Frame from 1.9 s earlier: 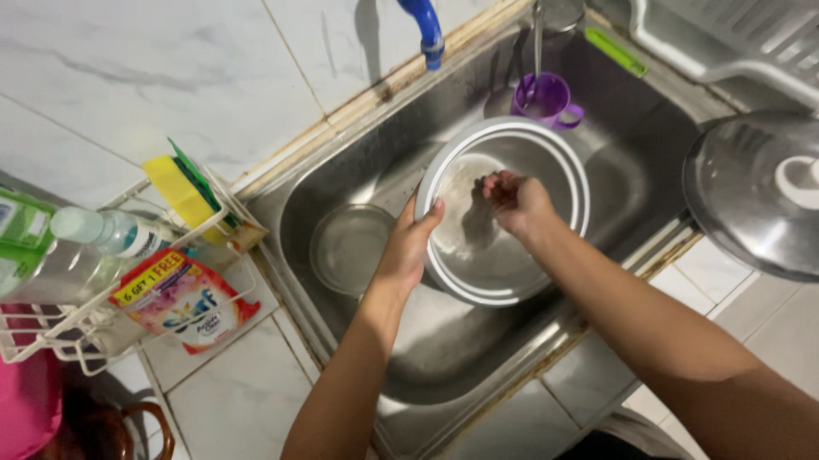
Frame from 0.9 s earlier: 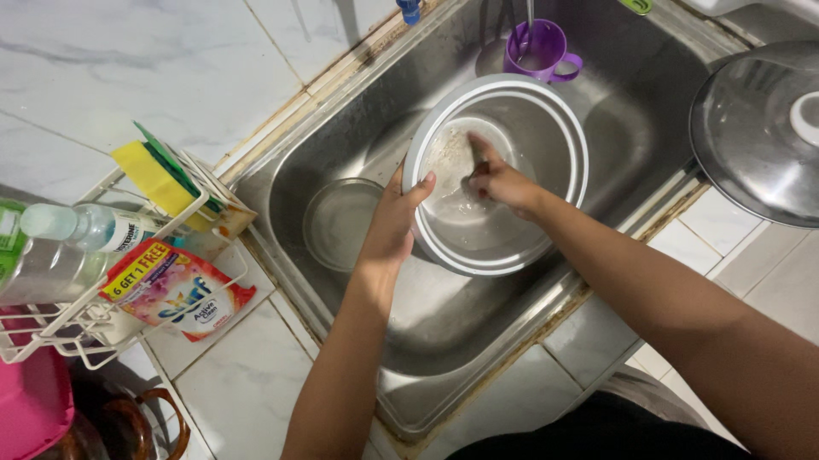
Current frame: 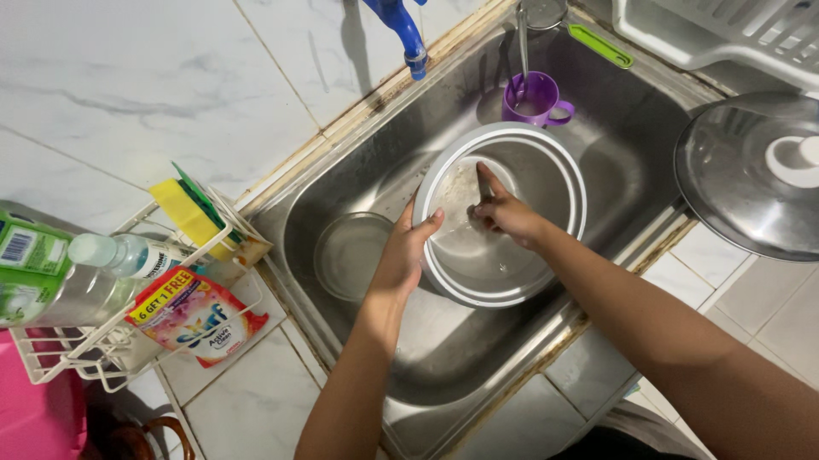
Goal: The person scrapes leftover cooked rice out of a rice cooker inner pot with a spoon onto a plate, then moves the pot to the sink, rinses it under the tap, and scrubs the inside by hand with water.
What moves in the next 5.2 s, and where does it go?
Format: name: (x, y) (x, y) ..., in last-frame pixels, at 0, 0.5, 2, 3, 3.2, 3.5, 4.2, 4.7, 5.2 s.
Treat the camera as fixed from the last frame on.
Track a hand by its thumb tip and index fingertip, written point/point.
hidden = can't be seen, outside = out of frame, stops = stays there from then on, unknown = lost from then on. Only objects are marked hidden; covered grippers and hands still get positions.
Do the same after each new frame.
left hand: (440, 211)/(440, 183) (443, 209)/(439, 181) (445, 211)/(441, 182) (440, 218)/(438, 185) (437, 228)/(436, 187) (433, 231)/(435, 188) stops
right hand: (482, 217)/(483, 171) (472, 225)/(464, 180) (474, 230)/(456, 188) (471, 227)/(444, 192) (470, 218)/(449, 181) (469, 224)/(446, 192) (480, 236)/(438, 216) (471, 230)/(444, 197) (471, 231)/(437, 212)

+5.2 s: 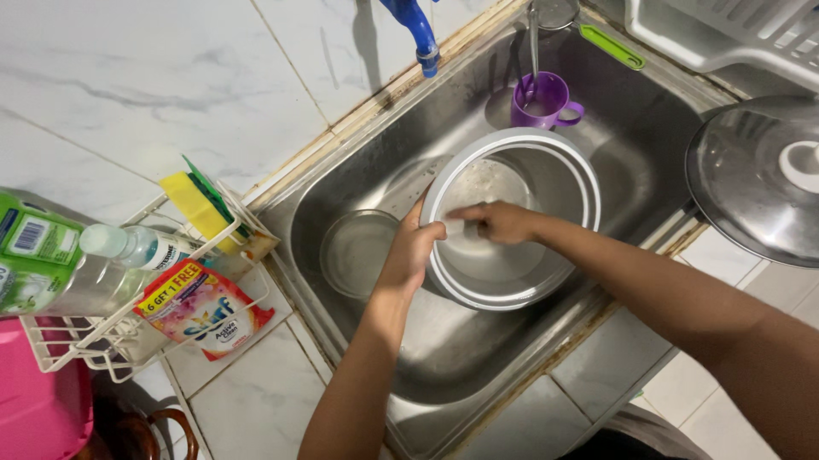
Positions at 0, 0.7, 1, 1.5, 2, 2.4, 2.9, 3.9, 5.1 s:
right hand: (477, 230)/(444, 210) (479, 231)/(451, 198) (486, 227)/(457, 192) (491, 237)/(451, 214) (481, 216)/(466, 173) (478, 230)/(453, 202) (480, 241)/(442, 220) (496, 243)/(450, 224) (489, 200)/(481, 161)

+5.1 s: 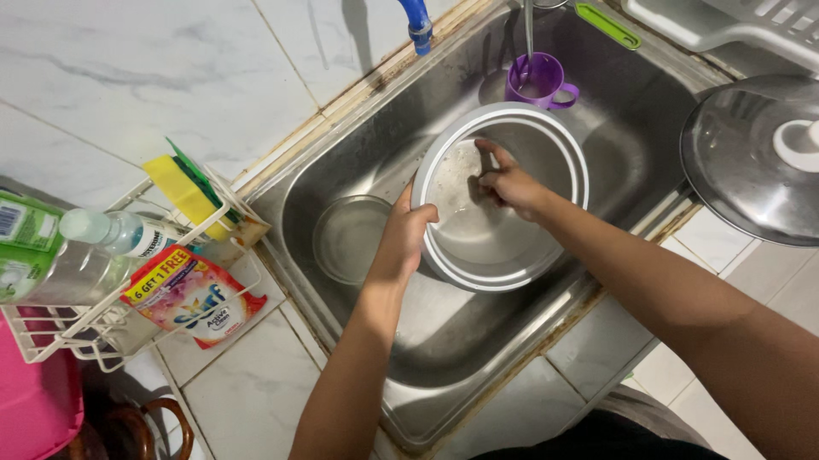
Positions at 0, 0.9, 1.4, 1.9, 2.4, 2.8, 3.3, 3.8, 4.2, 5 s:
right hand: (484, 187)/(476, 148) (488, 195)/(485, 151) (473, 214)/(454, 173) (478, 207)/(460, 163) (485, 207)/(464, 164) (480, 203)/(461, 160) (471, 211)/(451, 172) (459, 209)/(449, 165) (454, 212)/(448, 170) (519, 194)/(509, 192)

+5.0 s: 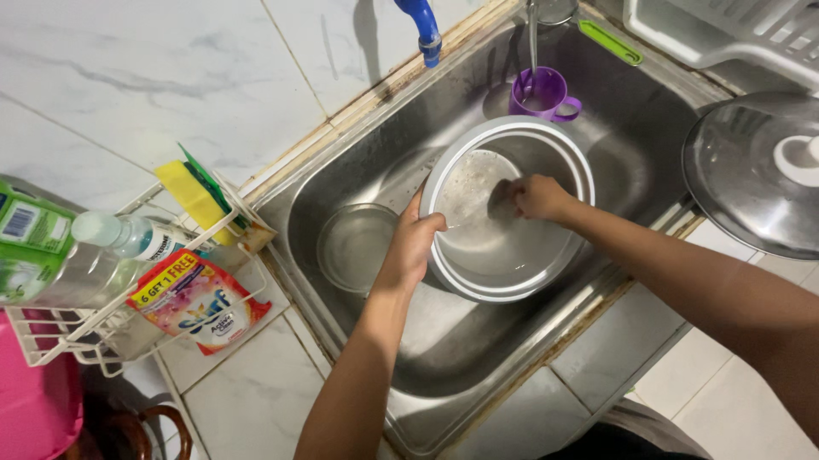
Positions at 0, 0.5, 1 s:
right hand: (521, 198)/(511, 196) (463, 202)/(449, 198) (526, 199)/(523, 195)

